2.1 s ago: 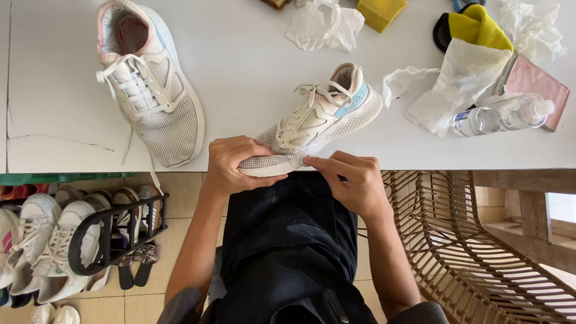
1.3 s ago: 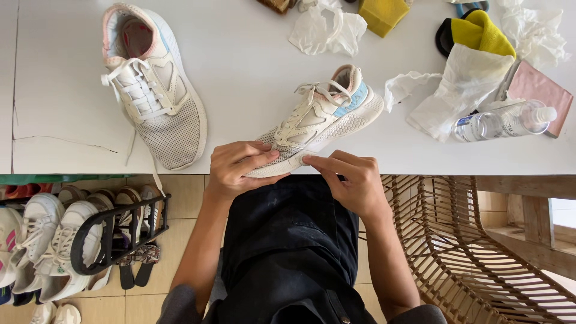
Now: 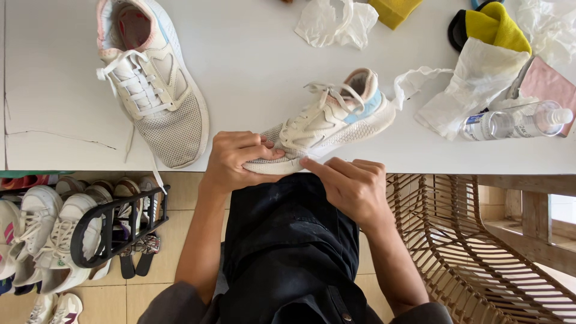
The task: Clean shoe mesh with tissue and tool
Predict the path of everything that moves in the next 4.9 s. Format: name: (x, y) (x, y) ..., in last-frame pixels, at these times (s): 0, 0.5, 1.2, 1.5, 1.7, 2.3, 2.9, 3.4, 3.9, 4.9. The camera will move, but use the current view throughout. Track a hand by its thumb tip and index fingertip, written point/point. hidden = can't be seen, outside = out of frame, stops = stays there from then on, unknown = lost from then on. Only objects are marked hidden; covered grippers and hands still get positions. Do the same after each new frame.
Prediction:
right hand: (327, 162)/(300, 163) (329, 168)/(304, 172) (320, 168)/(302, 171) (318, 167)/(303, 170) (320, 167)/(303, 172) (323, 169)/(304, 173) (322, 166)/(305, 172) (314, 162)/(298, 168) (318, 165)/(301, 172) (309, 170)/(294, 172)

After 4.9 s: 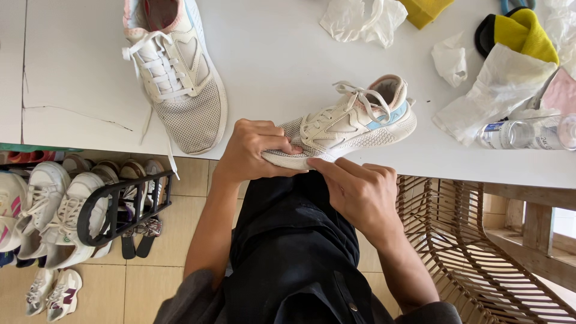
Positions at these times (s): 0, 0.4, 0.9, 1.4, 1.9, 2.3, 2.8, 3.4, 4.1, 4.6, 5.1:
white sneaker with blue and pink heel: (344, 126) (343, 126) (345, 124) (344, 112) (351, 117) (351, 120) (352, 123) (350, 122) (350, 113) stops
small tissue wad: (308, 161) (312, 167) (309, 159) (345, 162) (340, 173) (340, 174) (340, 177) (340, 177) (338, 178) (345, 189) (342, 204)
left hand: (308, 165)/(290, 157) (308, 166)/(291, 157) (308, 164)/(293, 156) (318, 165)/(312, 158) (322, 165)/(313, 173) (324, 167)/(316, 176) (324, 166)/(316, 177) (323, 166)/(316, 177) (319, 158)/(308, 170) (355, 206)/(360, 179) (348, 218)/(344, 192)
right hand: (327, 166)/(312, 167) (334, 168)/(318, 172) (332, 163)/(313, 163) (361, 168)/(351, 159) (355, 176)/(347, 179) (354, 177)/(348, 181) (355, 181)/(348, 183) (353, 180)/(345, 181) (348, 178)/(342, 179) (351, 188)/(348, 183) (347, 199)/(347, 194)

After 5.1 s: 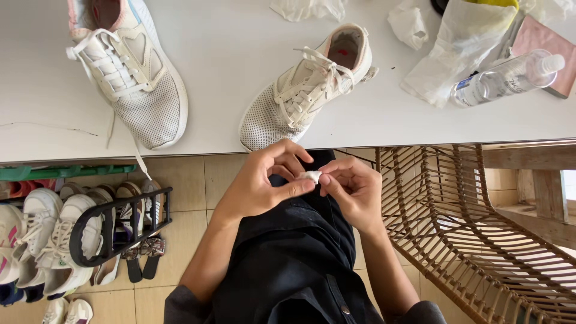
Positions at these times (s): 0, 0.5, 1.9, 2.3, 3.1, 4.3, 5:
small tissue wad: (311, 176) (318, 172) (313, 167) (318, 160) (310, 165) (316, 179) (316, 164)
left hand: (316, 189)/(310, 164) (319, 173)/(316, 165) (312, 172)/(306, 158) (321, 179)/(317, 163) (306, 176)/(308, 165) (313, 181)/(316, 179) (316, 171)/(313, 158)
right hand: (317, 173)/(317, 167) (330, 168)/(324, 164) (318, 172)/(323, 169) (313, 176)/(317, 167) (317, 171)/(314, 168) (318, 178)/(316, 178) (322, 169)/(319, 169)

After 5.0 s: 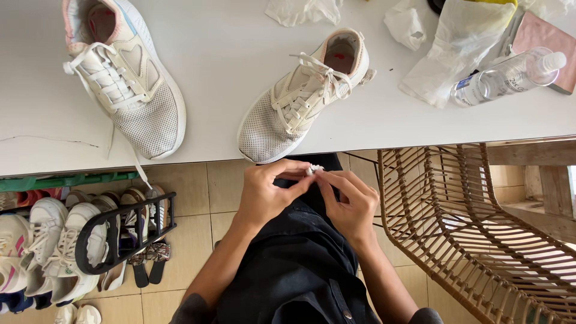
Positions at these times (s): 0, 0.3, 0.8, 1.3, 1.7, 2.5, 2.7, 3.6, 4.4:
small tissue wad: (314, 170) (309, 174) (307, 183) hidden hidden (298, 177) (297, 177) (296, 157) (310, 144)
left hand: (315, 178)/(310, 164) (306, 172)/(306, 162) (306, 181)/(303, 171) (310, 201)/(306, 190) (312, 188)/(307, 175) (292, 157)/(288, 125) (287, 155)/(283, 126) (294, 166)/(278, 160) (290, 165)/(271, 161)
right hand: (320, 175)/(317, 175) (323, 175)/(318, 173) (314, 178)/(308, 179) (314, 189)/(304, 192) (313, 181)/(309, 183) (302, 178)/(297, 177) (302, 176)/(295, 175) (311, 155)/(299, 159) (321, 144)/(310, 142)

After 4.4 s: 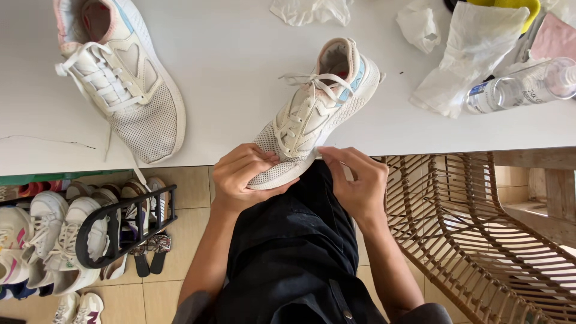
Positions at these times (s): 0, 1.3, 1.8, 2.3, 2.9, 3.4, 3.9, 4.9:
small tissue wad: (316, 151) (296, 177) (295, 172) (275, 189) (297, 182) (329, 147) (427, 136) (488, 9)
left hand: (295, 173)/(275, 169) (293, 170)/(274, 163) (295, 174)/(277, 167) (294, 181)/(287, 168) (303, 171)/(292, 168) (308, 170)/(291, 169) (391, 185)/(384, 173) (473, 24)/outside
right hand: (327, 152)/(316, 150) (306, 173)/(297, 176) (312, 170)/(297, 175) (297, 188)/(278, 192) (313, 183)/(300, 186) (335, 147)/(330, 142) (431, 141)/(428, 138) (498, 14)/(490, 15)

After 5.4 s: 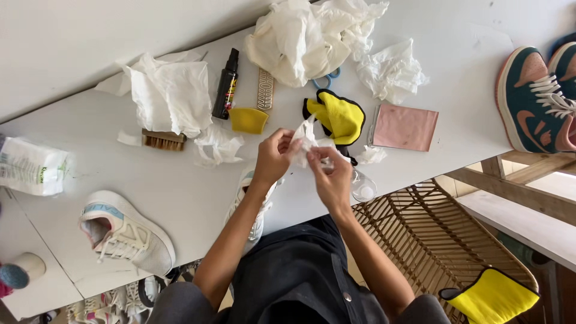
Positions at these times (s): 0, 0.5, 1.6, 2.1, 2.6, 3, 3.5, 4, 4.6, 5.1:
small tissue wad: (311, 151) (293, 166) (243, 214) (252, 222) (282, 212) (320, 203) (340, 201) (350, 208) (335, 217) (297, 224)
thin metal tool: hidden hidden hidden (261, 224) (302, 200) hidden hidden hidden hidden (307, 206)
clear plastic bottle: (362, 186) (362, 186) (362, 186) (362, 186) (362, 186) (362, 186) (368, 206) (380, 223) (367, 206) (353, 204)
large white tissue sheet: (312, 141) (322, 156) stops
left hand: (305, 140)/(300, 136) (281, 164)/(277, 157) (237, 221)/(234, 208) (249, 226)/(247, 219) (280, 209)/(282, 201) (322, 208)/(325, 196) (339, 200)/(341, 195) (354, 205)/(352, 206) (340, 223)/(339, 215) (301, 239)/(299, 212)
right hand: (310, 154)/(310, 152) (298, 167)/(294, 164) (252, 217)/(249, 211) (256, 224)/(259, 217) (302, 204)/(299, 191) (348, 205)/(360, 208) (352, 209)/(380, 192) (362, 220)/(366, 203) (351, 204)/(378, 192) (293, 230)/(299, 220)

